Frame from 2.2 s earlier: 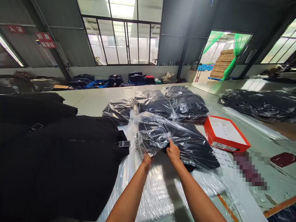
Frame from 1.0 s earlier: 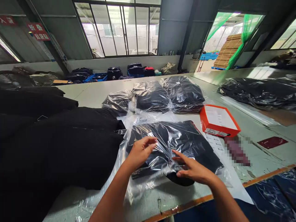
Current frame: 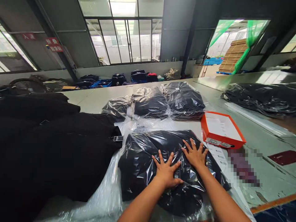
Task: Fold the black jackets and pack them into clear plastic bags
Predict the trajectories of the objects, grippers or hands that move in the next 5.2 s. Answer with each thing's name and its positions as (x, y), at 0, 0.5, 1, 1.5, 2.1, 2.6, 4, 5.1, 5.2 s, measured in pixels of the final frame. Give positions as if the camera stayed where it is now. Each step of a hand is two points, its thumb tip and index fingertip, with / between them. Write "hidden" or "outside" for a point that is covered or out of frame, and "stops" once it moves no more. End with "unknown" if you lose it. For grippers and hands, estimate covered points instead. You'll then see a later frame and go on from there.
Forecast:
black jacket in clear plastic bag: (169, 170) (160, 166) (158, 167) (155, 167) (148, 164) (144, 158) stops
white sheet of barcode labels: (224, 166) (224, 166) (224, 166) (224, 166) (224, 166) (236, 177) (238, 189) (234, 184) (235, 184)
left hand: (185, 183)/(182, 162) (157, 163)/(151, 147) (146, 147)/(143, 137) (146, 145)/(140, 137) (165, 166)/(164, 151) (215, 169)/(219, 159) (217, 169)/(210, 162) (215, 158)/(203, 146) (217, 157)/(204, 143)
right hand: (182, 148)/(184, 140) (171, 146)/(174, 142) (172, 144)/(175, 137) (171, 143)/(175, 139) (173, 147)/(177, 141) (218, 176)/(214, 165) (237, 177)/(235, 173) (225, 159)/(225, 154) (224, 158)/(224, 153)

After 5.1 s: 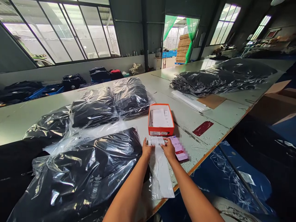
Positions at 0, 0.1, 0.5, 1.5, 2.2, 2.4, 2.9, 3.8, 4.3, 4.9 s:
small white barcode sticker: (156, 142) (156, 141) (156, 143) (155, 141) (155, 139) (154, 138) (155, 139) (157, 145) (109, 154) (90, 166)
white sheet of barcode labels: (161, 168) (161, 168) (161, 169) (161, 168) (161, 167) (162, 165) (162, 166) (156, 159) stops
left hand: (155, 146)/(147, 137) (155, 145)/(147, 134) (154, 146)/(152, 141) (156, 144)/(153, 138) (158, 142)/(152, 135) (158, 140)/(152, 133) (158, 141)/(151, 135) (156, 150)/(156, 143) (104, 156)/(104, 157) (85, 169)/(81, 173)
right hand: (161, 145)/(163, 139) (161, 144)/(162, 139) (161, 144)/(161, 142) (160, 143)/(157, 140) (160, 142)/(158, 139) (160, 140)/(158, 138) (161, 142)/(158, 140) (164, 145)/(161, 144) (114, 150)/(108, 143) (99, 160)/(98, 159)

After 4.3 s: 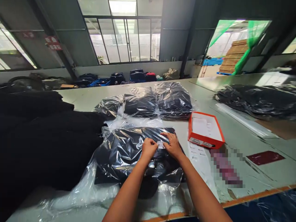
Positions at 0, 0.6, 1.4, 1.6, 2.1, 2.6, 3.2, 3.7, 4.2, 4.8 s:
small white barcode sticker: (160, 145) (141, 148) (140, 151) stops
left hand: (155, 145)/(156, 146) (138, 149)/(136, 151) (138, 151)/(139, 154) (135, 151)/(135, 145) (139, 159)/(141, 148) (137, 153)/(139, 143) (124, 146)/(122, 137) (124, 145)/(121, 138) (158, 177)/(158, 160) (158, 176)/(156, 159)
right hand: (165, 143)/(160, 135) (149, 146)/(146, 145) (140, 161)/(140, 150) (140, 161)/(139, 150) (145, 158)/(145, 148) (149, 148)/(149, 142) (160, 143)/(162, 136) (163, 143)/(163, 137) (181, 154)/(183, 161) (179, 159)/(179, 162)

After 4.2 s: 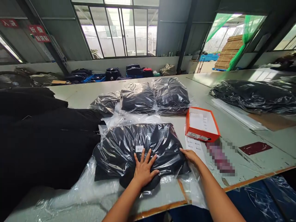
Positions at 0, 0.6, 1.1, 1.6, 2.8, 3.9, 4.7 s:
black jacket in clear plastic bag: (141, 154) (142, 153) (136, 141) (132, 123) (139, 159) (143, 160) (138, 147)
left hand: (158, 170)/(157, 154) (157, 169)/(156, 154) (138, 163)/(130, 147) (108, 119)/(110, 116) (135, 134)/(135, 129) (107, 133)/(105, 130) (102, 126)/(103, 126)

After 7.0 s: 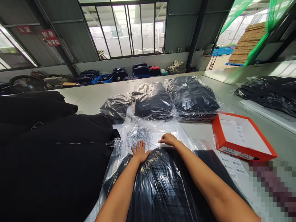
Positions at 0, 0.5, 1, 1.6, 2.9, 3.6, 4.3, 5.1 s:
black jacket in clear plastic bag: (166, 185) (166, 187) (165, 184) (163, 184) hidden (179, 196) (164, 188) (166, 186)
thin clear adhesive backing strip: (156, 143) (204, 129) (203, 131) (202, 133) (238, 132) (233, 148) hidden hidden
left hand: (150, 149)/(144, 141) (150, 150)/(144, 142) (175, 146)/(169, 143) (174, 149)/(166, 143) unknown
right hand: (158, 141)/(162, 141) (216, 122)/(213, 123) (175, 142)/(175, 139) (203, 125)/(204, 128) (265, 120)/(256, 123) (244, 144)/(229, 145) (243, 190)/(238, 189) (212, 147)/(208, 152)

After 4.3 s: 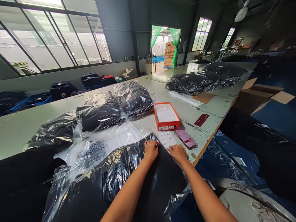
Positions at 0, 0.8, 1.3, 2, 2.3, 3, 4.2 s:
black jacket in clear plastic bag: (120, 182) (124, 179) (125, 178) (125, 177) (124, 176) (125, 177) (127, 181)
left hand: (156, 146)/(159, 144) (149, 142)/(147, 136) (145, 139)/(144, 136) (126, 137)/(128, 137) (127, 137)/(129, 137) (131, 141)/(135, 140) (117, 144)/(123, 137)
right hand: (169, 148)/(169, 148) (153, 129)/(152, 133) (154, 130)/(153, 131) (155, 129)/(153, 129) (154, 129)/(153, 129) (156, 127)/(154, 129) (140, 137)/(140, 131)

